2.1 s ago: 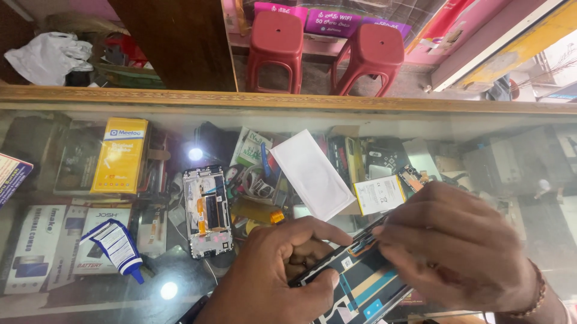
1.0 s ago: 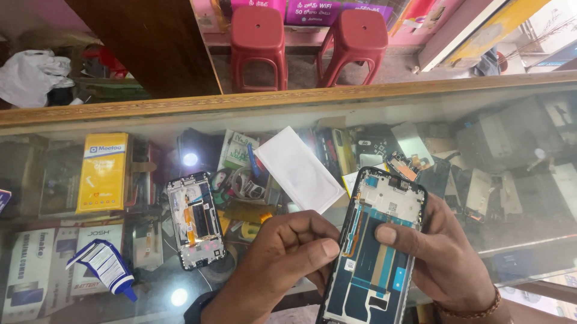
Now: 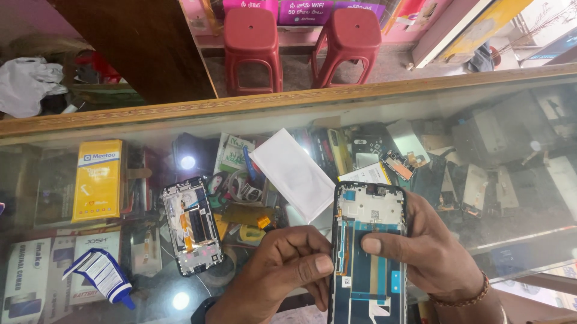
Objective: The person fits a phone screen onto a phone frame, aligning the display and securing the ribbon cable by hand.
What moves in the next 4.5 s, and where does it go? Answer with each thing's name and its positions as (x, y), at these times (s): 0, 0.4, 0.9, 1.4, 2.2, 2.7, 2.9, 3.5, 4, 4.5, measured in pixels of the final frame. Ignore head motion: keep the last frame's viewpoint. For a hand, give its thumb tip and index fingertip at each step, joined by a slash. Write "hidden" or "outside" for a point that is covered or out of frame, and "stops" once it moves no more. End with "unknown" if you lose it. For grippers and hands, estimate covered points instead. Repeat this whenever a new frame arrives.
black phone frame with blue tape and ribbon cables: (369, 259) (362, 260) (265, 229) (237, 214) (232, 246) (265, 250) (269, 252) (301, 244) (310, 235) (305, 235)
left hand: (326, 258)/(331, 264) (320, 251)/(334, 244) (262, 221)/(256, 189) (232, 207)/(228, 181) (225, 243)/(217, 203) (256, 245)/(240, 202) (259, 247)/(249, 195) (286, 237)/(280, 189) (295, 231)/(291, 183) (294, 231)/(285, 179)
right hand: (370, 240)/(354, 212) (366, 239)/(350, 215) (398, 196)/(396, 181) (314, 254)/(316, 243) (304, 259)/(304, 254) (299, 256)/(294, 246) (321, 239)/(326, 234) (301, 223)/(298, 214) (311, 211)/(307, 206) (304, 206)/(299, 208)

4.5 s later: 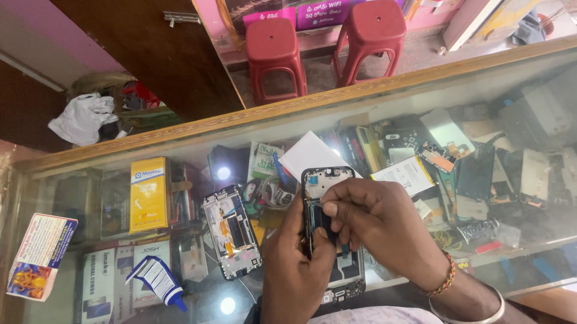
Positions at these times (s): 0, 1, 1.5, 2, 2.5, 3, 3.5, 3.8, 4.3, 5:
black phone frame with blue tape and ribbon cables: (333, 236) (342, 245) (343, 247) (341, 228) (351, 218) (349, 220) (348, 221) (347, 223) stops
left hand: (321, 233)/(308, 182) (338, 252)/(322, 189) (336, 252)/(319, 185) (333, 244)/(311, 185) (341, 246)/(316, 191) (324, 238)/(324, 206) (324, 241)/(324, 223) (326, 245)/(322, 235) stops
right hand: (329, 207)/(325, 210) (339, 237)/(341, 226) (365, 254)/(366, 248) (397, 241)/(391, 233) (356, 225)/(343, 209) (348, 225)/(339, 212) (348, 223)/(338, 210) (344, 235)/(337, 212) (342, 240)/(335, 213) (339, 239)/(334, 219)

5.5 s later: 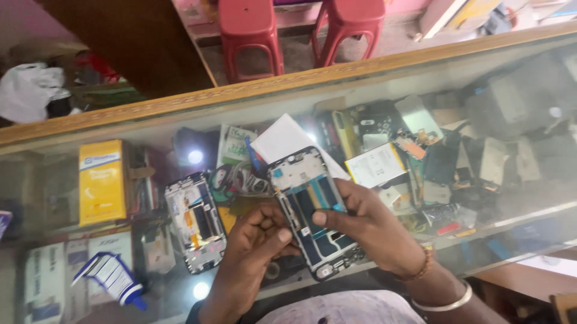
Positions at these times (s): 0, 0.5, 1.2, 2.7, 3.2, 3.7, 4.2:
black phone frame with blue tape and ribbon cables: (316, 213) (274, 198) (285, 192) (275, 172) stops
left hand: (287, 229)/(288, 217) (251, 211)/(252, 202) (253, 203)/(253, 195) (264, 208)/(259, 197) (262, 205)/(257, 194) (260, 205)/(257, 197) (262, 208)/(258, 201)
right hand: (315, 216)/(309, 204) (372, 191)/(366, 181) (403, 284)/(384, 262) (299, 224)/(298, 206) (296, 214)/(291, 200) (295, 224)/(288, 206) (296, 223)/(286, 210)

